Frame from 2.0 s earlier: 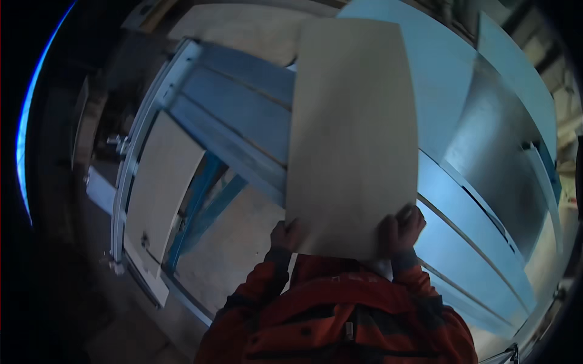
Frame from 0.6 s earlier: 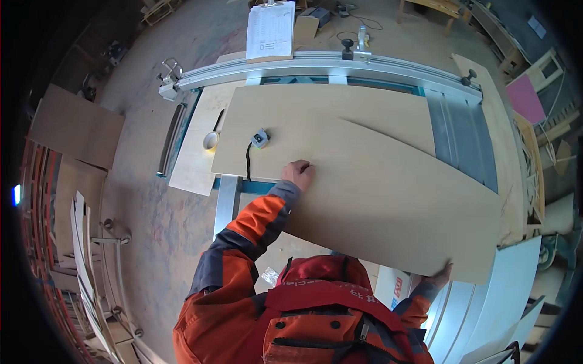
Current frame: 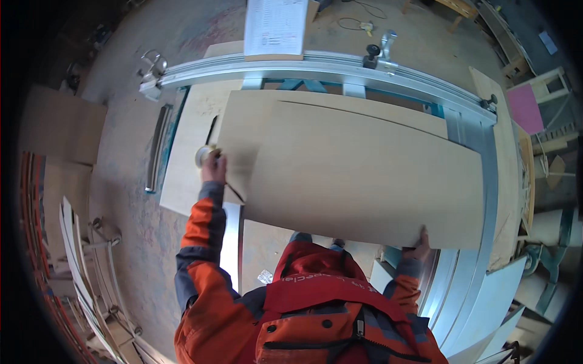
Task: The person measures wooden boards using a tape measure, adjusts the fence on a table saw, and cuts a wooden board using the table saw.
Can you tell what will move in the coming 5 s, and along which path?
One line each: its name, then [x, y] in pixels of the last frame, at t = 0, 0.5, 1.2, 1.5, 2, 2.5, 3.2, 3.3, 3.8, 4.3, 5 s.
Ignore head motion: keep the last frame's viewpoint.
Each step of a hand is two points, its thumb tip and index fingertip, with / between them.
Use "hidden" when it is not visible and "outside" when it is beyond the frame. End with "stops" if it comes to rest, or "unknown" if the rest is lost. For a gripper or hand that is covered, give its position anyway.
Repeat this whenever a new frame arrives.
light wooden board: [364, 173] [340, 156] [360, 151] [350, 149] [330, 158] [341, 170] [357, 173] [357, 177] [354, 182] [321, 192] [330, 181]
tape measure with black strap: [214, 154] [207, 158] hidden hidden hidden hidden hidden hidden hidden [240, 255] [245, 257]
sliding saw table with crosscut fence: [472, 141] [472, 141] [472, 141] [472, 141] [472, 141] [467, 193] [478, 206] [469, 207] [470, 198] [480, 224] [489, 220]
left hand: [223, 156]/[220, 149] [211, 157]/[206, 153] [215, 159]/[215, 156] [206, 151]/[200, 145] [212, 163]/[204, 156] [274, 225]/[275, 202] [284, 220]/[284, 197] [280, 220]/[278, 203] [263, 229]/[260, 216] [271, 251]/[266, 227] [275, 253]/[270, 229]
right hand: [426, 230]/[422, 222] [451, 215]/[452, 219] [433, 192]/[440, 194] [435, 189]/[444, 188] [436, 193]/[449, 188] [362, 233]/[376, 215] [368, 234]/[387, 217] [361, 236]/[378, 223] [347, 250]/[363, 242] [356, 263]/[373, 251] [364, 268]/[380, 252]

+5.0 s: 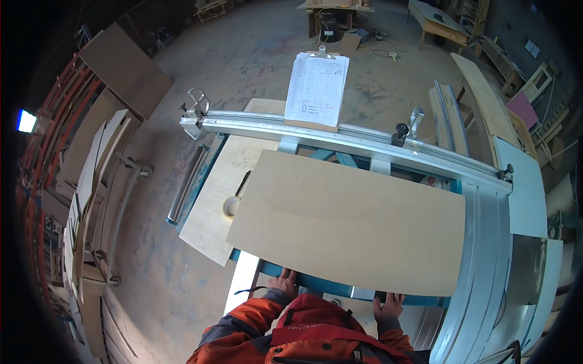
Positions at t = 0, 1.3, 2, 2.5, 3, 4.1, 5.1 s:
light wooden board: [351, 221] [345, 227] [356, 227] [275, 276] hidden hidden hidden
tape measure with black strap: [271, 287] [279, 291] [300, 355] outside outside hidden hidden
sliding saw table with crosscut fence: [485, 246] [489, 223] [478, 251] [158, 209] stops
left hand: [297, 286]/[295, 266] [306, 293]/[302, 271] [312, 358]/[299, 351] outside outside outside [117, 330]/[121, 333]
right hand: [377, 300]/[391, 284] [385, 301]/[394, 285] [387, 291]/[404, 275] [295, 341]/[301, 327] outside/[220, 363] [154, 350]/[160, 345] [90, 270]/[92, 265]

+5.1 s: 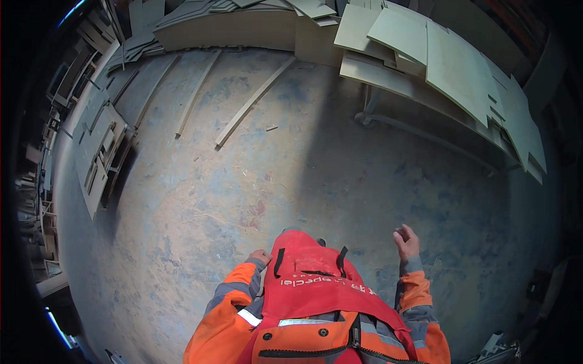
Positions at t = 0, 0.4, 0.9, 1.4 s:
left hand: [272, 256]/[266, 256] [273, 210]/[268, 211] [268, 154]/[264, 157] [306, 135]/[302, 137]
right hand: [395, 234]/[401, 225] [415, 62]/[399, 46] outside [473, 50]/[460, 38]

